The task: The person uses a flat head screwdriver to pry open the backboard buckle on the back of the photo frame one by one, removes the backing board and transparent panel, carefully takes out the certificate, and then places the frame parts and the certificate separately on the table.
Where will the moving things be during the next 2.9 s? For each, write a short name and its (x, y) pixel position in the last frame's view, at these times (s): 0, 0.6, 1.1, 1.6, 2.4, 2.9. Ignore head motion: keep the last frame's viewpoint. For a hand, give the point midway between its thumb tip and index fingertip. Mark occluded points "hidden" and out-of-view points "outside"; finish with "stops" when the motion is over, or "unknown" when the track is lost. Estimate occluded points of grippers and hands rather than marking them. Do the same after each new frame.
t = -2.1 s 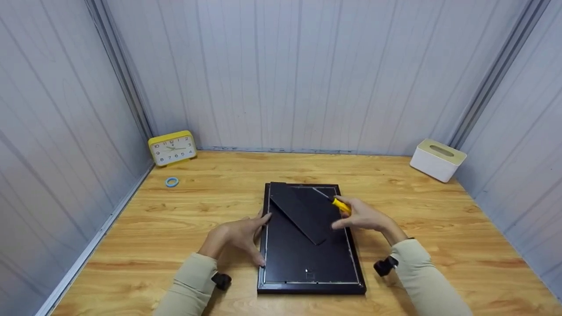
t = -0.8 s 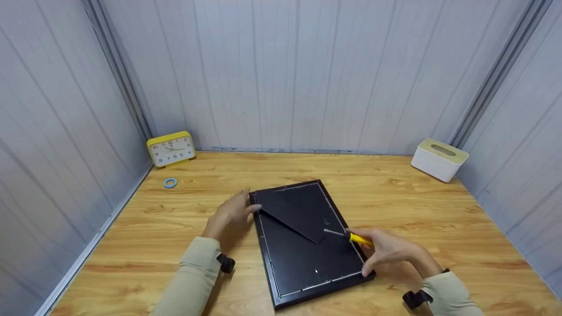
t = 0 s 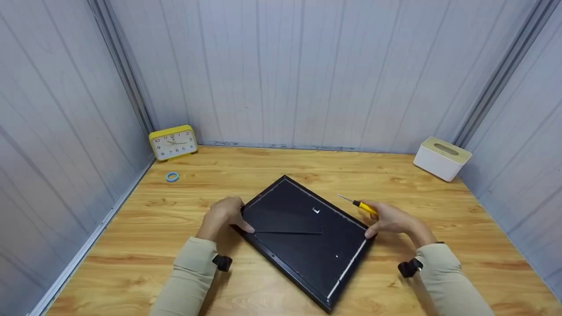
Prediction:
yellow-handled screwdriver: (359, 204) (348, 232) (352, 214) (355, 206) stops
left hand: (246, 218) (254, 203) (252, 211) (254, 215) stops
right hand: (357, 218) (349, 244) (353, 224) (356, 215) stops

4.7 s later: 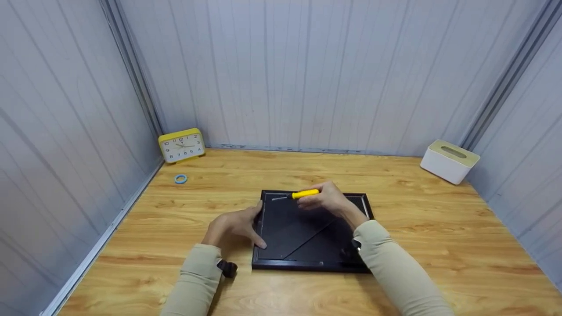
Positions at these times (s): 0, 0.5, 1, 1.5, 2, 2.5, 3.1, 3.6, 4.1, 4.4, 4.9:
yellow-handled screwdriver: (296, 195) (288, 197) (290, 198) (290, 198) (287, 198) (284, 192) (274, 181) (269, 180) (281, 196) (300, 199) (361, 203)
right hand: (296, 195) (288, 197) (291, 196) (290, 198) (289, 199) (282, 192) (267, 188) (265, 187) (284, 198) (303, 205) (351, 211)

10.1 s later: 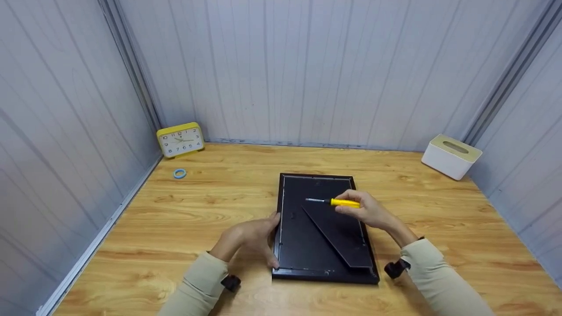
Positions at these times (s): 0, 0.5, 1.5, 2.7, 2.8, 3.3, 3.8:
yellow-handled screwdriver: (333, 202) (324, 222) (310, 240) (303, 233) (300, 231) (284, 218) (276, 218)
right hand: (334, 204) (324, 222) (309, 240) (299, 234) (296, 232) (275, 225) (271, 226)

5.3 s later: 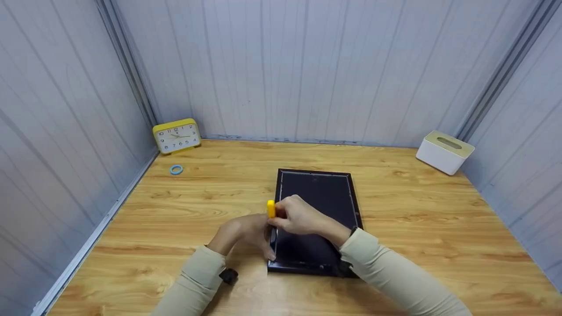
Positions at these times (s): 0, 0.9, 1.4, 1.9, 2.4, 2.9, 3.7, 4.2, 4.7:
yellow-handled screwdriver: (271, 213) (300, 221) (312, 225) (317, 188) (320, 175) (305, 174) (302, 179) stops
left hand: (277, 239) (273, 230) (274, 230) (274, 229) (275, 228) (278, 231) (276, 212) stops
right hand: (270, 222) (297, 224) (311, 225) (316, 191) (319, 177) (303, 175) (302, 181) stops

